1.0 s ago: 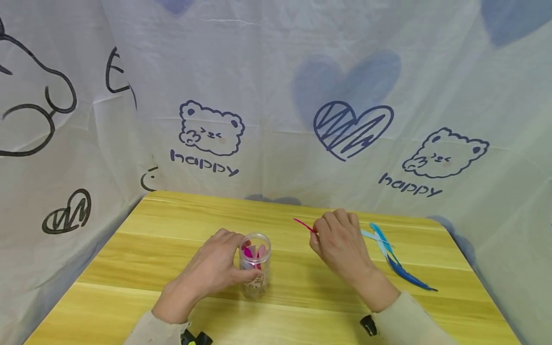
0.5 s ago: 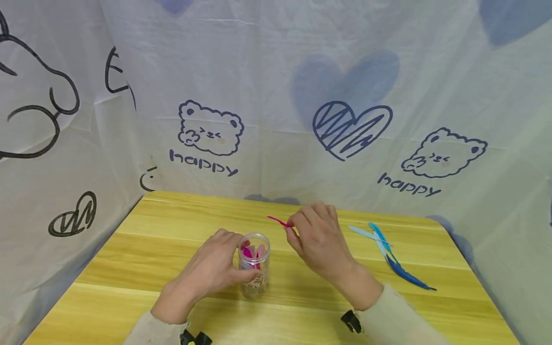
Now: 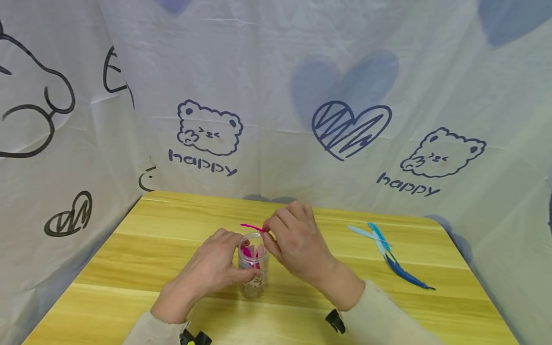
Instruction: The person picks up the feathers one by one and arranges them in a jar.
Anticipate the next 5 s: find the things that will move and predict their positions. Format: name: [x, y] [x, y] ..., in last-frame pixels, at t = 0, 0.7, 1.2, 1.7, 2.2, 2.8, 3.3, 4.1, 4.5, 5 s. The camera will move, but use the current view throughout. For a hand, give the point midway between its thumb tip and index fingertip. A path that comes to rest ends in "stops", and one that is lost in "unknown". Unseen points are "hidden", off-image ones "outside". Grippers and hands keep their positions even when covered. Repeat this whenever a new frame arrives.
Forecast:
magenta feather: [257, 228] [247, 243] [252, 252] [258, 262] stops
dark blue feather: [406, 276] [406, 276] [406, 276] [406, 276] [406, 276] [406, 276] [406, 276] [412, 273] [410, 273] [394, 280]
right hand: [265, 226] [255, 239] [259, 239] [285, 234] [307, 234] [347, 246] [387, 258] [407, 273] [404, 273] [386, 270]

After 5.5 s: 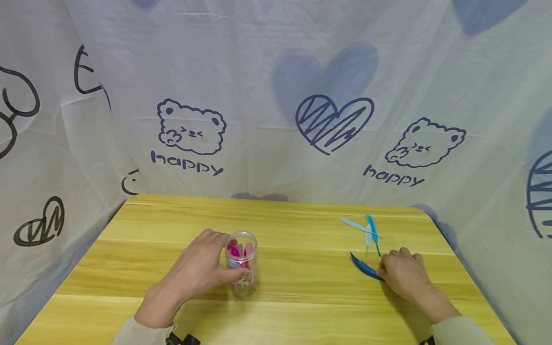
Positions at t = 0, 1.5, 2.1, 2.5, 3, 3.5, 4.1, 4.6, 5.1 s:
dark blue feather: [373, 273] [335, 244] [306, 227] [297, 225] [294, 226] [265, 221] [229, 226] stops
right hand: [372, 268] [344, 242] [320, 226] [314, 225] [311, 225] [281, 220] [241, 222] [239, 232] [238, 233]

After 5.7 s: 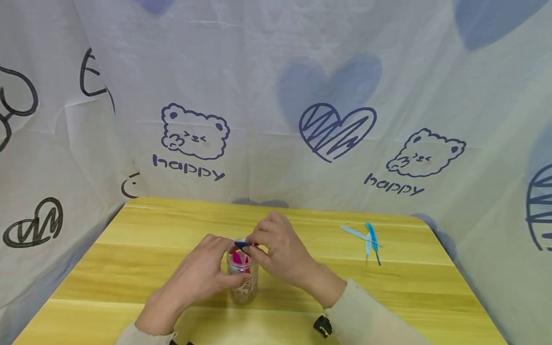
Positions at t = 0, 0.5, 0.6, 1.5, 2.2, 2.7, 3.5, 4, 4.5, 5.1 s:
dark blue feather: [242, 245] [244, 248] [242, 256] [240, 256] [247, 263] [248, 257] [247, 257] [245, 258] [245, 258] [245, 248]
right hand: [245, 243] [247, 247] [247, 247] [238, 243] [247, 248] [252, 237] [255, 242] [252, 237] [252, 238] [255, 228]

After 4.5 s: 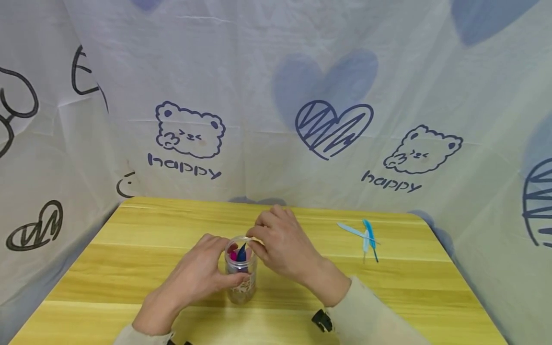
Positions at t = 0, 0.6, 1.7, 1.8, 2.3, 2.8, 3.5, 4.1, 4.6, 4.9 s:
pale blue feather: [354, 231] [354, 231] [354, 231] [354, 231] [354, 231] [354, 231] [354, 231] [355, 233] [349, 244] [349, 244]
bright turquoise feather: [372, 236] [372, 236] [372, 236] [372, 236] [372, 236] [372, 236] [370, 231] [369, 226] [363, 236] [381, 248]
right hand: [248, 237] [251, 227] [246, 241] [247, 240] [262, 229] [317, 231] [351, 229] [349, 236] [346, 242] [344, 237]

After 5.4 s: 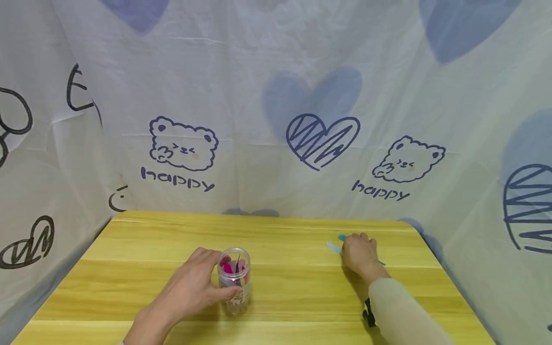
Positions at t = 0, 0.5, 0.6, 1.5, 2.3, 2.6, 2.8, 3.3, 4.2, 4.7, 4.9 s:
pale blue feather: [336, 249] [333, 250] [330, 246] [309, 237] [282, 228] [269, 211] [269, 213] [262, 226] [230, 234] [226, 247] [225, 255]
right hand: [339, 249] [335, 249] [333, 245] [317, 236] [305, 229] [294, 225] [290, 224] [280, 225] [239, 234] [235, 245] [234, 252]

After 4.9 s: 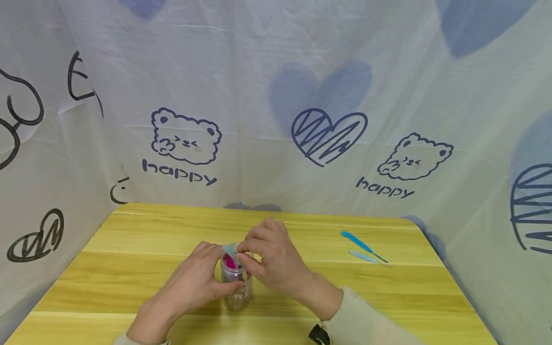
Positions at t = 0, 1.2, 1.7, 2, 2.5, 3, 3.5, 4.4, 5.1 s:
bright turquoise feather: [360, 243] [360, 243] [360, 243] [360, 243] [360, 243] [360, 243] [361, 245] [356, 252] [331, 248]
right hand: [238, 249] [243, 250] [252, 249] [280, 239] [319, 234] [351, 236] [357, 244] [352, 246] [328, 238]

